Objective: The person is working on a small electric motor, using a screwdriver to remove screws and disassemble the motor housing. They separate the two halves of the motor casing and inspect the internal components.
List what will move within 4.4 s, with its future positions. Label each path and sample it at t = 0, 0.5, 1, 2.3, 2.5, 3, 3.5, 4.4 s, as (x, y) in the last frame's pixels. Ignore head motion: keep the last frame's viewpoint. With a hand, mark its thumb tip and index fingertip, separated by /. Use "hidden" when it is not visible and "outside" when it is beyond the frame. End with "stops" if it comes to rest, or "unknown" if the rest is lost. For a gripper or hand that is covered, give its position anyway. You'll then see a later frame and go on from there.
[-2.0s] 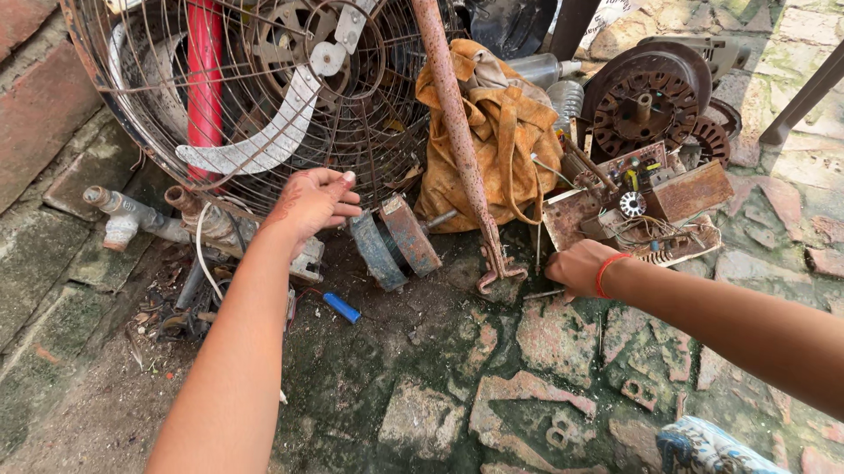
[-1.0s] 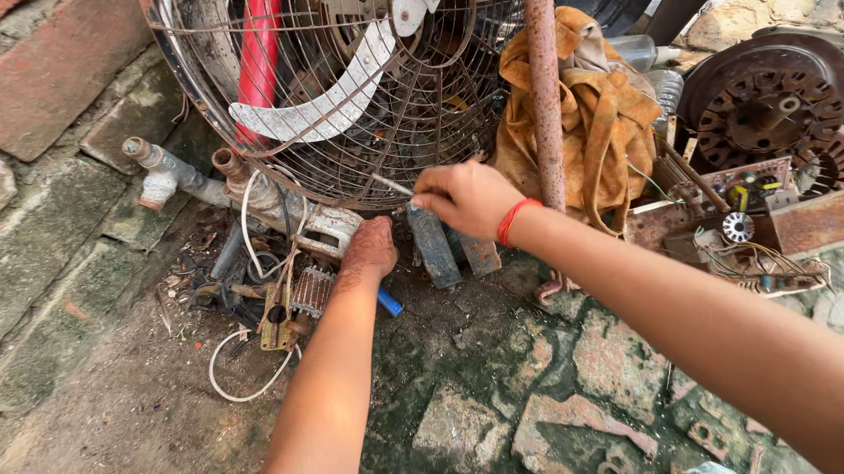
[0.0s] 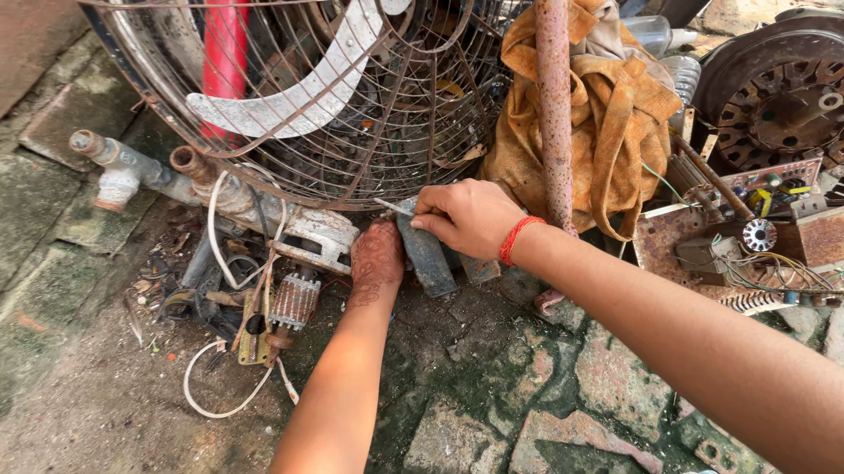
long thin metal bolt: (396, 208) (400, 201) (397, 202) (421, 197) (425, 165) (441, 130) (455, 110) (440, 88)
left hand: (395, 238)/(397, 231) (415, 280)/(409, 282) (426, 278)/(410, 271) (378, 177)/(382, 170) (383, 135)/(388, 133) (406, 97)/(410, 92) (430, 83)/(430, 73) (413, 51)/(412, 42)
right hand: (414, 222)/(428, 217) (420, 215)/(430, 213) (418, 214)/(430, 213) (451, 219)/(455, 225) (453, 198)/(454, 207) (461, 167)/(465, 174) (474, 137)/(494, 137) (459, 121)/(455, 140)

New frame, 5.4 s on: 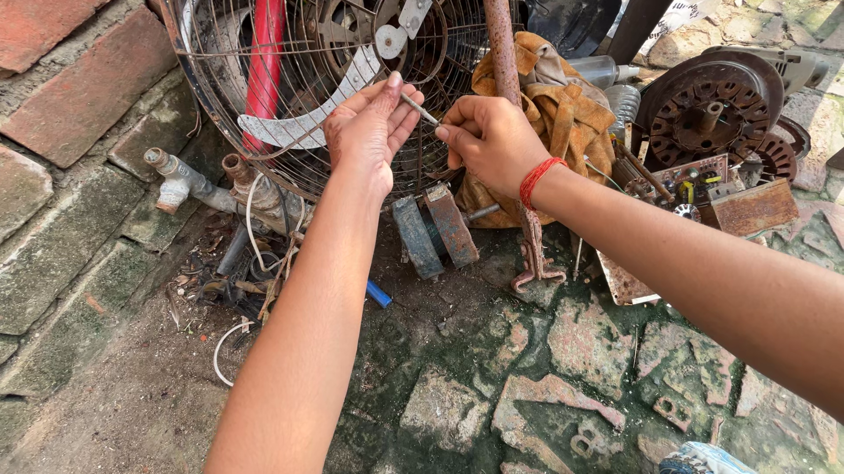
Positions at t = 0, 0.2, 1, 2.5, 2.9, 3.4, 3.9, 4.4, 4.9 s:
long thin metal bolt: (421, 111) (426, 110) (418, 102) (413, 86) (408, 83) (407, 84) stops
left hand: (399, 81)/(401, 81) (398, 84)/(398, 84) (388, 74)/(395, 79) (384, 58)/(388, 47) (376, 49)/(383, 36) (376, 48)/(370, 33) (380, 48)/(376, 51) (373, 51)/(398, 49) (375, 54)/(389, 52)
right hand: (439, 131)/(445, 139) (444, 126)/(452, 126) (439, 118)/(445, 130) (437, 98)/(425, 121) (433, 95)/(422, 120) (434, 98)/(425, 124) (432, 102)/(425, 130) (434, 95)/(422, 123) (434, 97)/(420, 124)

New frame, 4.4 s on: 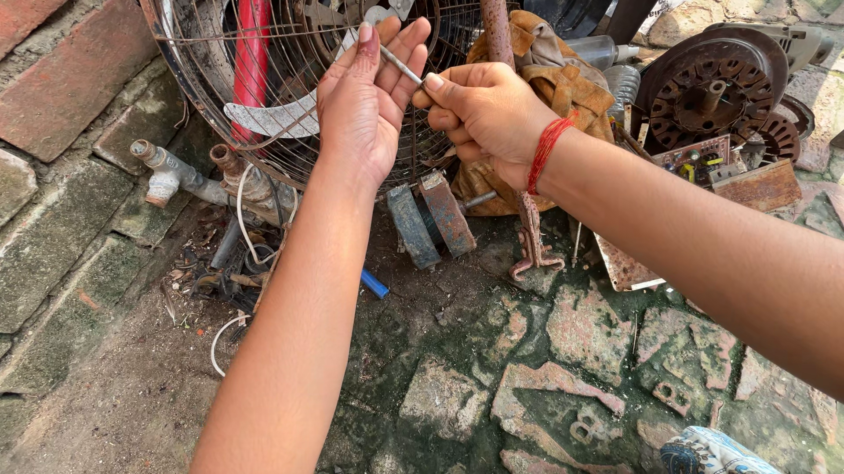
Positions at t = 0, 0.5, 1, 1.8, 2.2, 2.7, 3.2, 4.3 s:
left hand: (362, 29)/(389, 27) (366, 33)/(381, 31) (369, 35)/(388, 26) (374, 26)/(380, 36) (363, 17)/(391, 12) (368, 19)/(383, 11) (357, 19)/(374, 13) outside
right hand: (428, 76)/(417, 106) (428, 78)/(414, 107) (428, 78)/(417, 108) (421, 91)/(436, 103) (427, 71)/(424, 114) stops

